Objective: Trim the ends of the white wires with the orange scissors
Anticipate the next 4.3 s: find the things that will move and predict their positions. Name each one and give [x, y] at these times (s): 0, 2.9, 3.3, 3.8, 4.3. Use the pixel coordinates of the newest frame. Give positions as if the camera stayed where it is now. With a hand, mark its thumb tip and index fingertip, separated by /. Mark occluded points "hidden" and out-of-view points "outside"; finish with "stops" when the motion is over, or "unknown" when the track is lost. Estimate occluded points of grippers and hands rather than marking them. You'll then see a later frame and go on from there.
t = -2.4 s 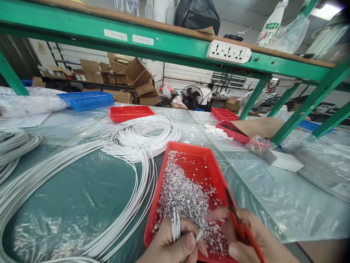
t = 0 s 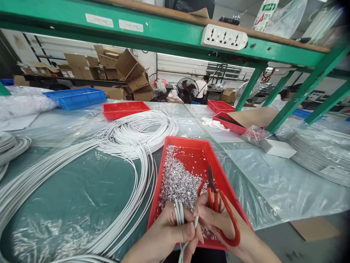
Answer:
orange-handled scissors: [218, 205] [224, 236] [225, 217] [218, 212] [218, 208]
left hand: [198, 226]/[203, 245] [208, 230]/[197, 234] [210, 225]/[201, 227] [206, 226]/[210, 239] [204, 223]/[212, 236]
right hand: [198, 211]/[200, 219] [232, 259]/[217, 216] [227, 228]/[217, 196] [203, 225]/[201, 191] [199, 224]/[200, 189]

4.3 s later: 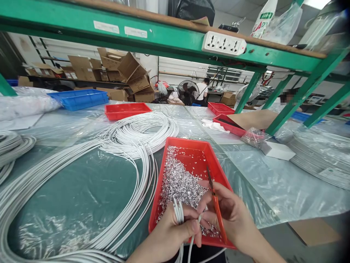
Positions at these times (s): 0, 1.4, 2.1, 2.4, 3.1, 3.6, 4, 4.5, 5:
orange-handled scissors: [217, 205] hidden hidden hidden [232, 215] [230, 210] [229, 206] [226, 207] [226, 206]
bunch of white wires: [180, 218] [175, 224] [182, 228] [186, 230] [190, 228] [187, 222] [186, 222] [180, 220] [178, 215]
left hand: [203, 219]/[211, 232] [202, 217]/[202, 220] [207, 231]/[206, 247] [210, 232]/[210, 244] [213, 230]/[209, 235] [213, 225]/[201, 229] [210, 223]/[204, 229] [209, 218]/[195, 221] [210, 216]/[193, 219]

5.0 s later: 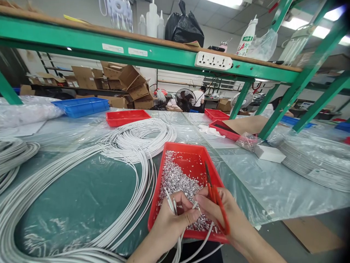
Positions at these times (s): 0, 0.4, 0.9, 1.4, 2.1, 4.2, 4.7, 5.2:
orange-handled scissors: [215, 199] [213, 198] [217, 202] [213, 196] [214, 198] hidden [220, 228] [214, 204]
bunch of white wires: [174, 209] [173, 211] [171, 213] [173, 214] [175, 210] [169, 210] [176, 215] [177, 221]
left hand: [201, 208]/[188, 213] [198, 210]/[193, 217] [200, 209]/[191, 218] [198, 212]/[198, 225] [193, 204]/[192, 216] [191, 208]/[186, 212] [192, 216]/[196, 229] [202, 221]/[204, 226]
right hand: [193, 201]/[199, 207] [195, 202]/[194, 207] [194, 202]/[197, 209] [191, 193]/[193, 200] [192, 198]/[191, 196] unknown

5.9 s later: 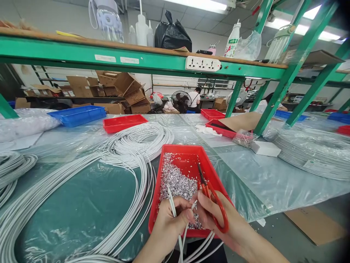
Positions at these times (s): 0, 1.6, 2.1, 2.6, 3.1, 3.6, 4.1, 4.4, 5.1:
orange-handled scissors: [209, 196] [209, 220] [211, 218] [212, 218] [214, 210] [206, 212] [216, 186] [201, 211] [205, 216]
bunch of white wires: [174, 212] [170, 210] [171, 211] [169, 211] [170, 214] [181, 231] [177, 208] [171, 222] [171, 223]
left hand: [197, 208]/[193, 217] [189, 200]/[183, 208] [190, 201]/[184, 208] [183, 203]/[184, 215] [190, 203]/[191, 213] [201, 233]/[209, 246] [172, 190]/[183, 189] [179, 196]/[178, 206] [183, 204]/[182, 210]
right hand: [197, 196]/[203, 216] [217, 235]/[203, 206] [216, 232]/[205, 208] [215, 225]/[203, 206] [196, 217]/[198, 214] [188, 210]/[199, 215] [212, 195]/[208, 170] [204, 225]/[196, 198] [210, 225]/[197, 202]

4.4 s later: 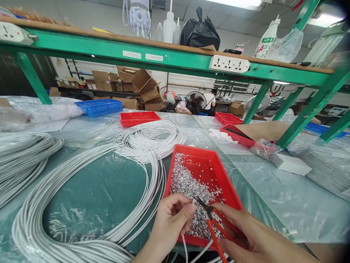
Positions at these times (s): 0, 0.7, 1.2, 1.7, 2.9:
orange-handled scissors: [216, 222] [220, 228] [244, 218] [224, 209] [226, 208]
bunch of white wires: [185, 228] [185, 229] [192, 235] [196, 239] [199, 235]
left hand: [196, 202]/[191, 212] [200, 211]/[196, 217] [200, 215]/[203, 228] [211, 223]/[206, 231] [208, 215]/[205, 227]
right hand: [220, 239]/[209, 207] [227, 241]/[211, 211] [218, 222]/[213, 212] [209, 214]/[213, 227] [208, 208]/[214, 220]

